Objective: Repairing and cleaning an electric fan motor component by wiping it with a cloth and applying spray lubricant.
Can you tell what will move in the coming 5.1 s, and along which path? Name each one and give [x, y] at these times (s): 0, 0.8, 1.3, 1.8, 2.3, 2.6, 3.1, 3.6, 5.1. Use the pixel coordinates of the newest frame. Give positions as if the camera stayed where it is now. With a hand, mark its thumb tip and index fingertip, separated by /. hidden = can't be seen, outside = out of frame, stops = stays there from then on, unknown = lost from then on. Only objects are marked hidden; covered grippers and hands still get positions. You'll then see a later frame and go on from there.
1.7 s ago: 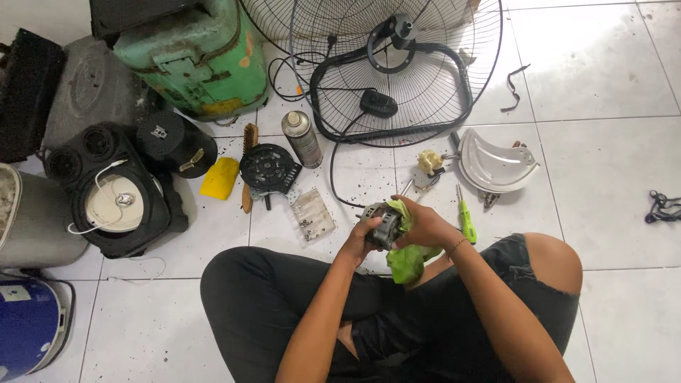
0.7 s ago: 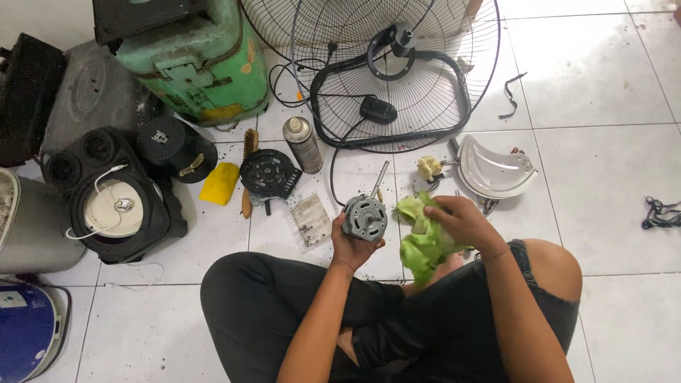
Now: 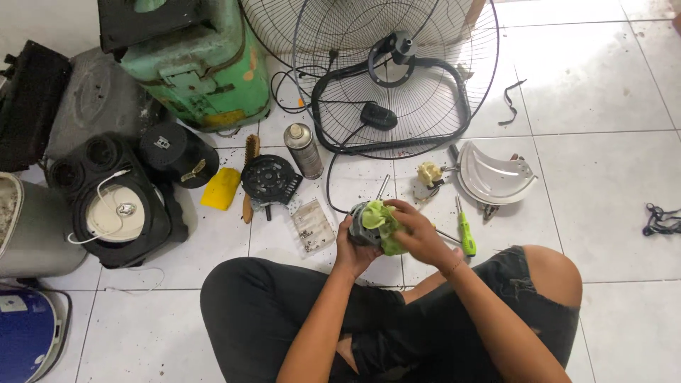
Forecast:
metal fan motor: [364, 224] [367, 227] [371, 227] [372, 224] [388, 208] [371, 221] [366, 230] [371, 233] [378, 226]
large green cloth: [384, 224] [396, 246] [400, 257] [405, 256] [403, 259] [399, 262] [425, 262] [468, 230] [463, 234]
spray lubricant can: [303, 151] [303, 151] [303, 151] [303, 151] [303, 151] [303, 151] [303, 151] [303, 151] [359, 130]
left hand: [347, 216]/[375, 213] [356, 217]/[378, 217] [360, 218]/[375, 219] [357, 218]/[373, 216] [352, 212]/[374, 201] [345, 211]/[373, 209] [340, 217]/[377, 211] [352, 221]/[380, 215] [363, 215]/[377, 215]
right hand: [393, 231]/[383, 212] [383, 228]/[386, 221] [386, 234]/[392, 225] [387, 225]/[395, 227] [413, 211]/[399, 216] [397, 221]/[397, 229] [398, 245]/[396, 223] [454, 214]/[458, 209] [361, 152]/[379, 106]

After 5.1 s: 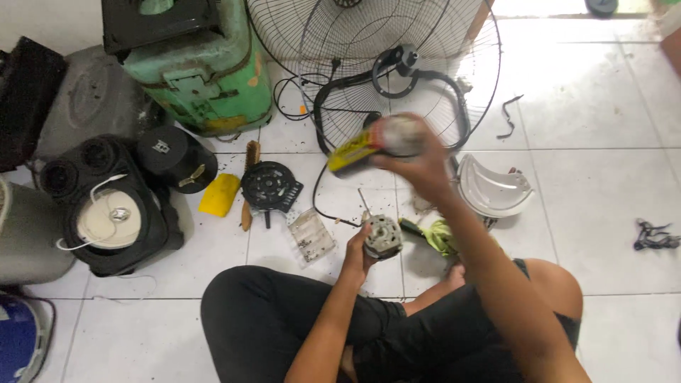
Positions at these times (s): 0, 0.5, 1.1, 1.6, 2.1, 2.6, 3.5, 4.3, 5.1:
metal fan motor: [381, 236] [366, 238] [378, 231] [372, 232] [371, 233] [369, 233] [369, 233] [369, 233] [374, 249]
spray lubricant can: [375, 143] [479, 220] [448, 261] [428, 238] [404, 243] [404, 245] [406, 245] [411, 234] [308, 144]
left hand: [366, 225]/[379, 226] [343, 227]/[361, 222] [365, 223]/[371, 226] [350, 218]/[367, 216] [353, 217]/[369, 218] [344, 219]/[365, 217] [342, 220]/[361, 216] [342, 220]/[361, 216] [366, 224]/[380, 229]
right hand: [375, 164]/[393, 120] [523, 182]/[499, 176] [463, 207]/[453, 203] [406, 249]/[420, 206] [402, 262]/[388, 229] [404, 265]/[387, 232] [408, 267]/[388, 233] [407, 258]/[397, 210] [298, 154]/[310, 112]

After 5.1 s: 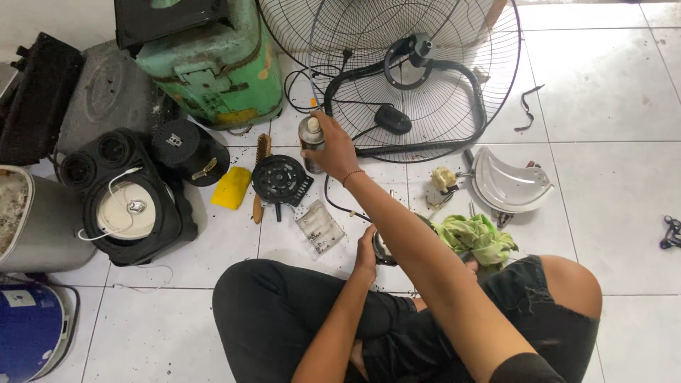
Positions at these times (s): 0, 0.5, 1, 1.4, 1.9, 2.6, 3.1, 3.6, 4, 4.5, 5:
metal fan motor: [381, 249] [380, 253] [391, 240] [388, 240] [388, 240] [389, 236] [386, 239] [388, 246] [389, 247] [392, 251] [387, 246]
small green cloth: hidden hidden hidden [450, 228] [448, 212] [394, 240] [393, 247] [412, 252] [409, 240] [414, 242] [411, 248]
right hand: [302, 154]/[314, 112] [304, 162]/[312, 119] [439, 202]/[447, 203] [459, 235]/[462, 220] [450, 216]/[449, 209] [389, 258]/[390, 244] [392, 260]/[388, 244] [408, 256]/[402, 248] [406, 244]/[399, 235] [417, 252]/[403, 239] [411, 255]/[400, 243]

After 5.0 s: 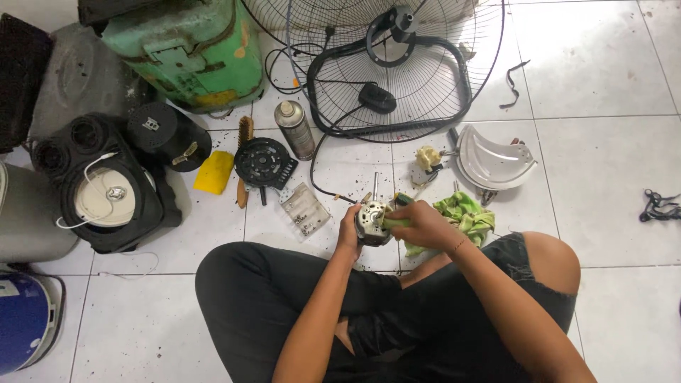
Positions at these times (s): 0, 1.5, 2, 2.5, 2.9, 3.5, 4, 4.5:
small green cloth: [394, 222] [381, 227] [389, 224] [392, 222] [385, 230] [389, 223] [376, 226] [389, 219]
right hand: [393, 229]/[383, 218] [377, 244]/[369, 219] [386, 237]/[382, 214] [385, 234]/[383, 219] [382, 246]/[373, 224] [382, 232]/[377, 210] [374, 240]/[367, 220] [385, 230]/[381, 210]

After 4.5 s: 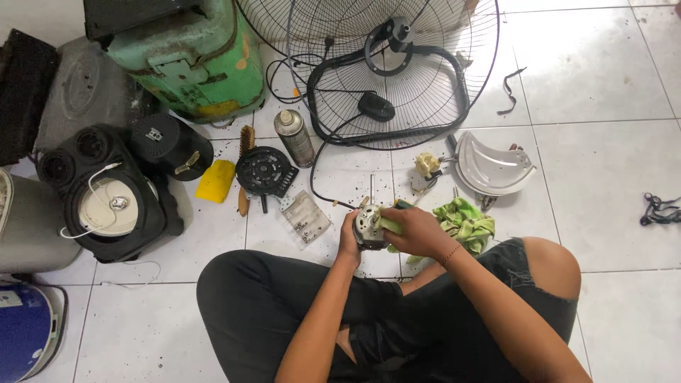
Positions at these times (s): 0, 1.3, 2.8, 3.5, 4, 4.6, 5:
right hand: [385, 235]/[381, 215] [387, 236]/[385, 223] [378, 249]/[377, 234] [397, 246]/[388, 231] [398, 236]/[388, 225] [396, 237]/[383, 220] [395, 239]/[380, 217]

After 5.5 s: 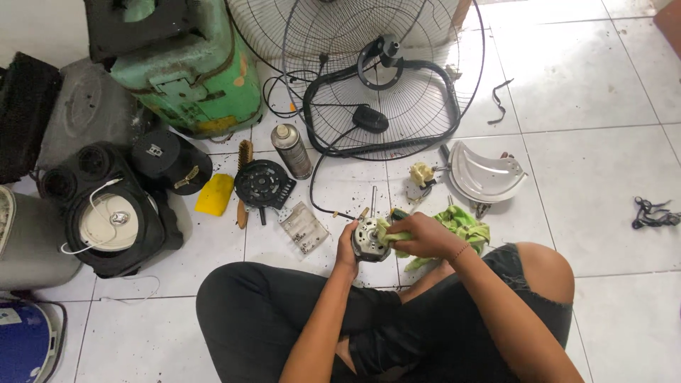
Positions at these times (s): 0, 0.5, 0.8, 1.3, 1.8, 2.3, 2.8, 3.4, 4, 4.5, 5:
small green cloth: [394, 236] [383, 245] [379, 242] [377, 242] [382, 240] [397, 244] [394, 243] [384, 235] [376, 239] stops
right hand: [396, 246]/[387, 234] [387, 259]/[377, 244] [376, 259]/[370, 240] [376, 257]/[366, 233] [382, 256]/[372, 237] [381, 249]/[373, 227] [378, 248]/[372, 229] [379, 255]/[380, 241] [374, 260]/[364, 231] [372, 261]/[362, 230] [377, 259]/[365, 237]

